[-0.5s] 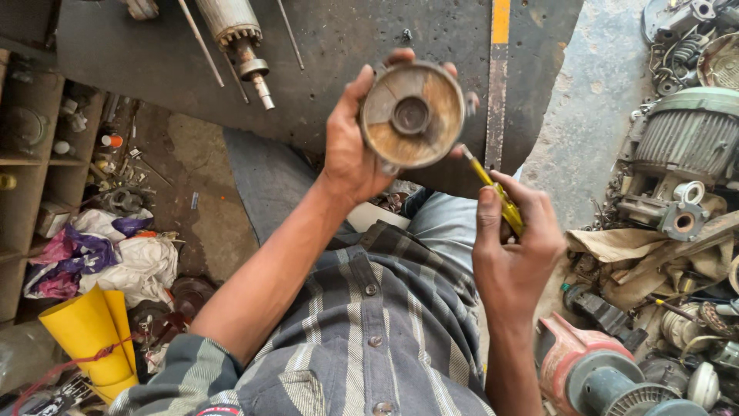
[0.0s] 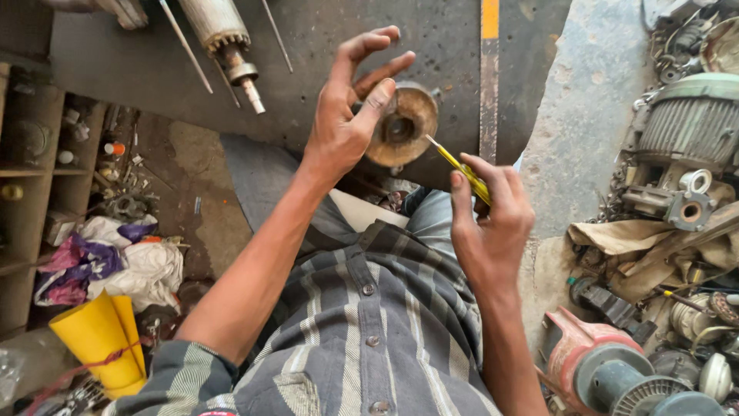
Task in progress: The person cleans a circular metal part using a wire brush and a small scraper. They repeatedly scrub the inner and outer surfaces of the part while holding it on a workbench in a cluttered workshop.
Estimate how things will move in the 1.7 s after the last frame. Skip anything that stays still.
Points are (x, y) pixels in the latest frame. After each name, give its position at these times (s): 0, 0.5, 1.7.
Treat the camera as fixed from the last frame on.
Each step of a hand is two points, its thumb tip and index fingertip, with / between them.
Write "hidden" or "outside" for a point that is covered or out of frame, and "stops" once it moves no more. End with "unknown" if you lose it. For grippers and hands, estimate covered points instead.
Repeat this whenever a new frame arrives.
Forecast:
round metal end cover: (400, 125) (422, 91) (410, 87)
small yellow screwdriver: (468, 177) (474, 78) (443, 150)
left hand: (387, 87)/(387, 49) (386, 75)/(412, 34) (389, 67)/(421, 52)
right hand: (458, 178)/(466, 163) (479, 98)/(475, 82) (430, 141)/(436, 130)

